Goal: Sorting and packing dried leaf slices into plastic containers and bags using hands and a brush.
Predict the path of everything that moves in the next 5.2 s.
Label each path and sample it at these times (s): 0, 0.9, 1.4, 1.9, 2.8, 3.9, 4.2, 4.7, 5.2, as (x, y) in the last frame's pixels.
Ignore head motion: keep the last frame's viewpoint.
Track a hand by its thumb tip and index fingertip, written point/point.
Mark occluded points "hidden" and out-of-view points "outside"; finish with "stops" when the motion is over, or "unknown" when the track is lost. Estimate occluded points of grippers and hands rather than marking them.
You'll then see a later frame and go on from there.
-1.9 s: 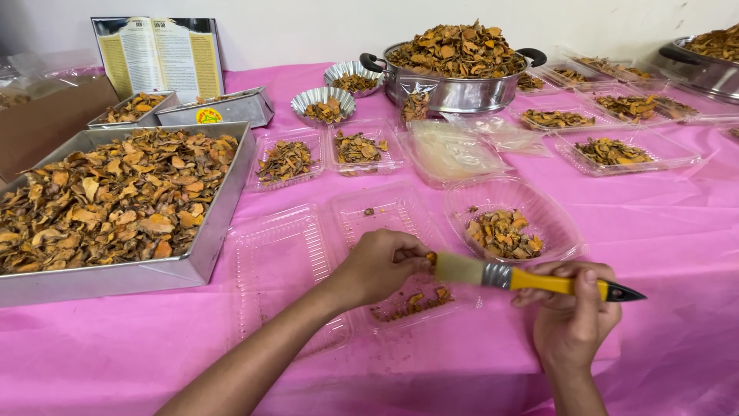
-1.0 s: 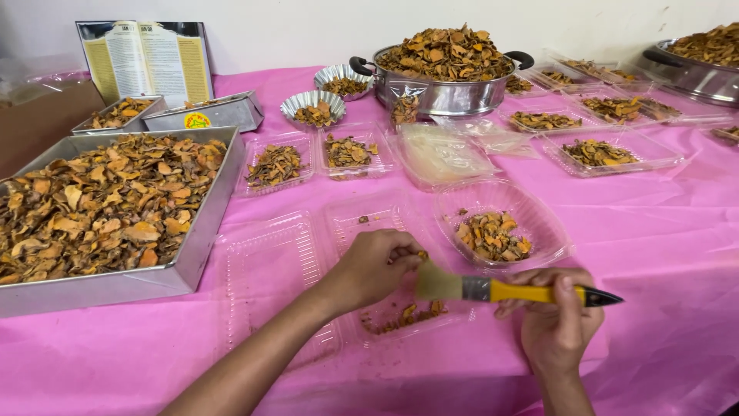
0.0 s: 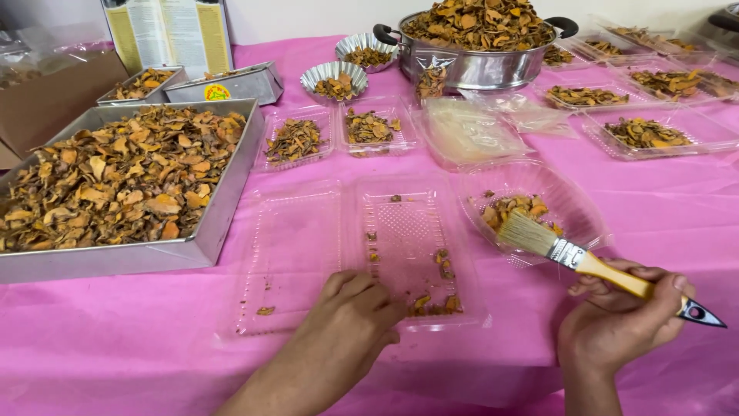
yellow-handled paintbrush: (603, 269) (593, 273) (591, 274) (587, 275) (585, 277) (551, 283) (554, 270) stops
small dried orange slice: (453, 304) (453, 304) (453, 304) (454, 308) (457, 313) (439, 259) (441, 263) (437, 263) (443, 257)
left hand: (398, 337)/(399, 325) (418, 325)/(421, 329) (438, 308)/(465, 312) (455, 336)/(462, 340) (451, 320)/(463, 319) (438, 254)/(445, 242) (443, 258)/(444, 250) (439, 252)/(448, 250) (436, 248)/(448, 224)
right hand: (674, 279)/(646, 281) (660, 272)/(625, 279) (656, 271)/(620, 278) (650, 269)/(616, 277) (645, 269)/(617, 277) (604, 273)/(586, 278) (617, 273)/(596, 268) (622, 269)/(596, 260) (622, 272)/(591, 264)

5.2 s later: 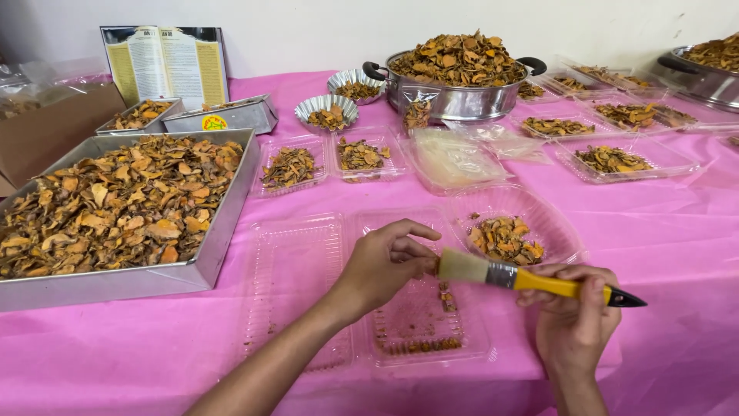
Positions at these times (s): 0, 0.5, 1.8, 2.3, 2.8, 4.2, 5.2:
yellow-handled paintbrush: (536, 281) (530, 283) (529, 288) (529, 291) (593, 271) (585, 290) (567, 297)
left hand: (428, 263)/(438, 241) (425, 265)/(441, 255) (434, 261)/(442, 247) (434, 264)/(443, 250) (453, 222)/(461, 215) (409, 278)/(416, 285) (447, 275)/(449, 283)
right hand: (594, 280)/(568, 274) (585, 279)/(559, 277) (588, 288)/(559, 281) (578, 282)/(557, 283) (652, 290)/(633, 288) (650, 307)/(628, 301) (630, 302)/(604, 301)

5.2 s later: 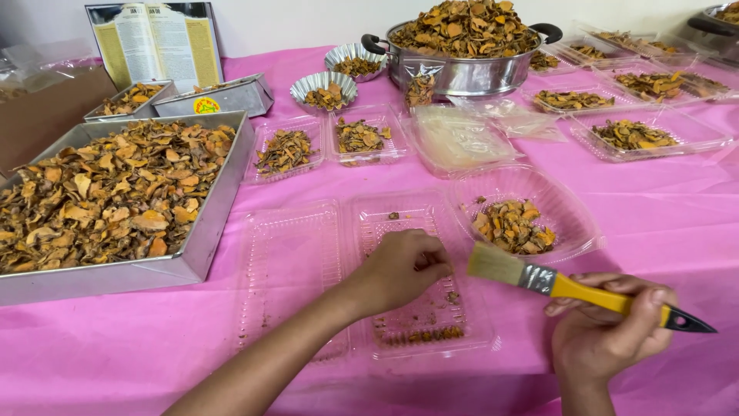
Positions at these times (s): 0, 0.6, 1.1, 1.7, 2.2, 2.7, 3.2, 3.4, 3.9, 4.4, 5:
yellow-handled paintbrush: (580, 291) (562, 276) (548, 282) (623, 276) (616, 277) (608, 279) (598, 280) (597, 280) (595, 283) (592, 283) (586, 285)
small dried orange slice: hidden (448, 262) (442, 263) (517, 174) hidden hidden hidden hidden hidden hidden hidden
left hand: (448, 267)/(450, 276) (446, 257)/(452, 262) (443, 252)/(448, 256) (514, 168)/(515, 171) (462, 275)/(461, 282) (448, 277)/(445, 290) (424, 252)/(436, 263) (431, 264)/(449, 268) (443, 254)/(442, 258) (418, 262)/(425, 277) (442, 266)/(438, 273)
right hand: (651, 297)/(622, 296) (626, 275)/(596, 274) (603, 274)/(584, 281) (692, 301)/(659, 293) (691, 300)/(653, 290) (687, 296)/(648, 292) (672, 291)/(634, 288) (674, 291)/(633, 289) (669, 289)/(626, 287) (667, 287)/(620, 286) (650, 283)/(620, 288)

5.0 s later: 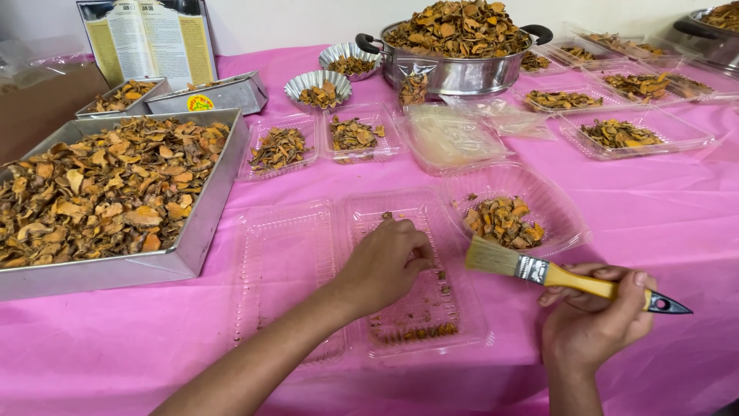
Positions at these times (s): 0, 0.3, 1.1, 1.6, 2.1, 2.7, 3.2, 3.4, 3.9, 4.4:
yellow-handled paintbrush: (572, 280) (561, 282) (584, 282) (584, 283) (581, 285) (555, 276) (561, 273) (560, 272) (606, 268) (605, 273)
small dried orange slice: hidden hidden hidden hidden (406, 200) (454, 236) (459, 238) (456, 239) (475, 199) hidden
left hand: (431, 262)/(428, 269) (448, 263)/(452, 265) (432, 153)/(445, 167) (376, 218)/(383, 217) (404, 197)/(407, 199) (450, 240)/(454, 235) (455, 240)/(456, 236) (454, 243)/(455, 238) (473, 205)/(471, 204) (406, 284)/(415, 290)
right hand: (633, 277)/(604, 282) (623, 279)/(597, 280) (653, 285)/(614, 287) (650, 284)/(611, 286) (649, 283)/(610, 285) (615, 280)/(591, 274) (623, 280)/(600, 275) (621, 281)/(599, 273) (673, 295)/(640, 288) (674, 298)/(637, 290)

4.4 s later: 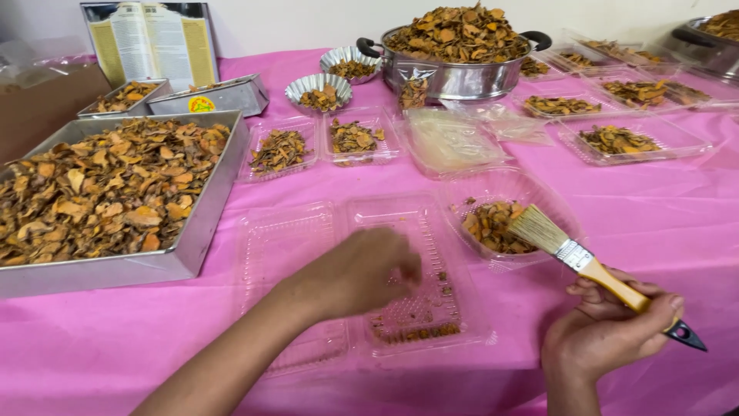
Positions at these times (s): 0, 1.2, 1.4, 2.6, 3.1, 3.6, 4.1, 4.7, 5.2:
yellow-handled paintbrush: (604, 276) (591, 279) (582, 281) (545, 292) (593, 280) (583, 293) (580, 295) (483, 297) (477, 294)
open clear clamshell container: (346, 280) (346, 280) (346, 280) (346, 280) (346, 280) (346, 280) (346, 280) (346, 280) (321, 327)
left hand: (405, 285)/(415, 292) (405, 332)/(408, 337) (408, 320)/(407, 328) (432, 264)/(432, 258) (450, 136)/(462, 135) (362, 137)/(361, 153) (452, 167)/(458, 169) (447, 171)/(454, 164) (409, 349)/(443, 270)
right hand: (672, 302)/(635, 294) (659, 290)/(620, 288) (649, 287)/(613, 287) (599, 277)/(570, 283) (659, 292)/(626, 287) (648, 291)/(623, 294) (645, 286)/(623, 291) (511, 307)/(502, 292) (491, 299)/(480, 287)

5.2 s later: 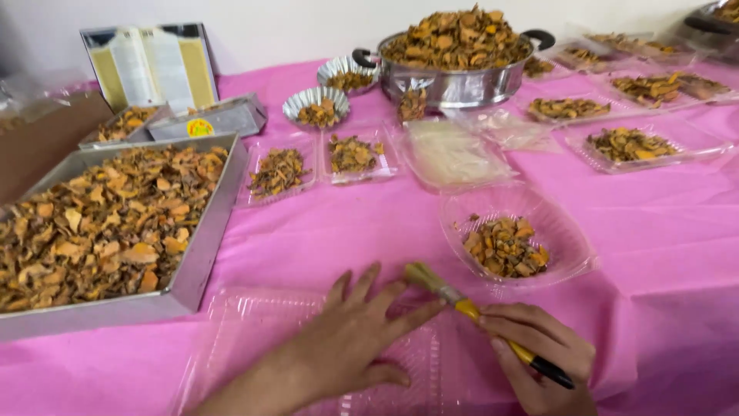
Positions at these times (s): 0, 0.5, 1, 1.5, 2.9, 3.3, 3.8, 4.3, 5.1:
yellow-handled paintbrush: (483, 320) (493, 316) (495, 306) (487, 310) (453, 283) stops
open clear clamshell container: (321, 362) (320, 339) (317, 307) (323, 289) (317, 261) stops
small clear plastic bag: hidden hidden hidden hidden hidden (447, 143) (447, 143) (441, 144) (535, 110)
left hand: (411, 386)/(444, 301) (345, 291)/(430, 271) (380, 223)/(379, 217) (369, 210)/(368, 208) (350, 334)/(343, 294) (346, 324)/(334, 295) (340, 319)/(328, 295) (338, 322)/(328, 297) (343, 330)/(329, 306)
right hand: (494, 335)/(482, 322) (501, 325)/(492, 314) (510, 316)/(500, 306) (497, 319)/(485, 314) (479, 368)/(497, 298) (497, 294)/(501, 263) (481, 150)/(487, 143) (455, 156)/(467, 150) (596, 104)/(583, 99)

